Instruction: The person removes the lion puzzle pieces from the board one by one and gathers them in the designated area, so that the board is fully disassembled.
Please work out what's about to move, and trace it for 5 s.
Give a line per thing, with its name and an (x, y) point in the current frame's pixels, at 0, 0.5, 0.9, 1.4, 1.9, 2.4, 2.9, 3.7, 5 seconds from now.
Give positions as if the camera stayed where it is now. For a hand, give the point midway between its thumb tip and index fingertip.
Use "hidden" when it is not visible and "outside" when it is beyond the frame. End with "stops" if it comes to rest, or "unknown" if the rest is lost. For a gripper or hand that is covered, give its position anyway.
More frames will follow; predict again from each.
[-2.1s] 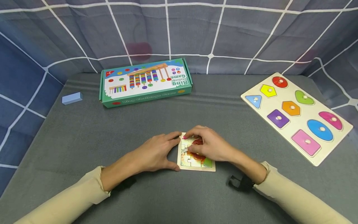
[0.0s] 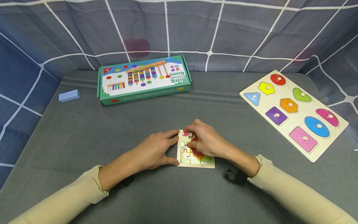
corner puzzle piece with pink mark: (187, 136) (188, 137) (191, 138) (192, 138) (196, 139) (202, 138) (217, 137) (229, 137) hidden
right hand: (184, 139) (183, 141) (187, 144) (186, 144) (190, 145) (198, 141) (213, 140) (225, 139) (206, 139)

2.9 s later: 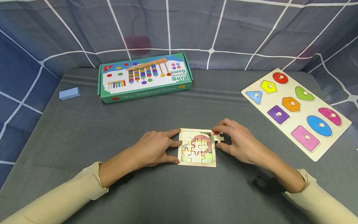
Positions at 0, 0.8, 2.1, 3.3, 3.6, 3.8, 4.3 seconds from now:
corner puzzle piece with pink mark: (218, 136) (231, 136) hidden (230, 134) stops
right hand: (214, 139) (226, 138) (207, 138) (189, 142) (189, 143) (189, 142) (192, 141)

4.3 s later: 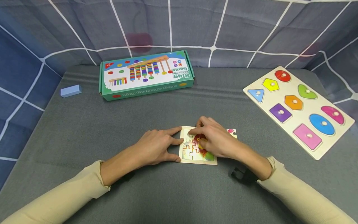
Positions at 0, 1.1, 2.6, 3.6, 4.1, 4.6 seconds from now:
cream edge puzzle piece with red mane: (197, 135) (200, 135) (233, 137) (247, 135) stops
right hand: (194, 139) (196, 136) (229, 141) (245, 135) (245, 135) (242, 135)

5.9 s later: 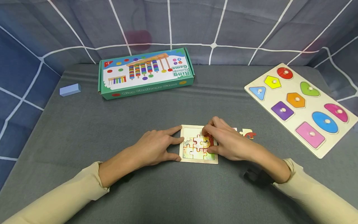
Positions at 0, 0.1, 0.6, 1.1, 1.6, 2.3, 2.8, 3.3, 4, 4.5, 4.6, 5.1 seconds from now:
corner puzzle piece with foliage and mane: (208, 135) (208, 135) (208, 135) (208, 134) (208, 134) (209, 133) (211, 133) (221, 133) (238, 136) (261, 137) stops
right hand: (204, 145) (203, 145) (205, 140) (204, 142) (202, 136) (206, 133) (210, 137) (213, 133) (234, 139) (257, 139) (259, 139) (260, 138)

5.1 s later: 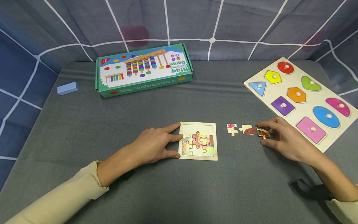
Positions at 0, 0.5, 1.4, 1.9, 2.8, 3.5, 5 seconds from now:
green and orange edge puzzle piece: (187, 139) (187, 139) (187, 139) (187, 139) (188, 140) (191, 139) (204, 138)
right hand: (260, 135) (262, 133) (232, 137) (194, 144) (190, 144) (187, 142) (198, 139)

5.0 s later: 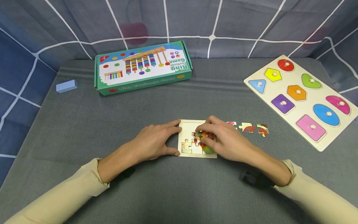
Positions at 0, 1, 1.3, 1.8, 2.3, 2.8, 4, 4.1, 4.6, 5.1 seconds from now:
green and orange edge puzzle piece: (203, 136) (225, 138) (232, 139) (237, 142) (236, 144) (235, 144) (232, 142) (232, 142) hidden hidden
right hand: (198, 137) (222, 139) (228, 140) (234, 144) (233, 146) (233, 145) (220, 141) (215, 141) (196, 140) (196, 140)

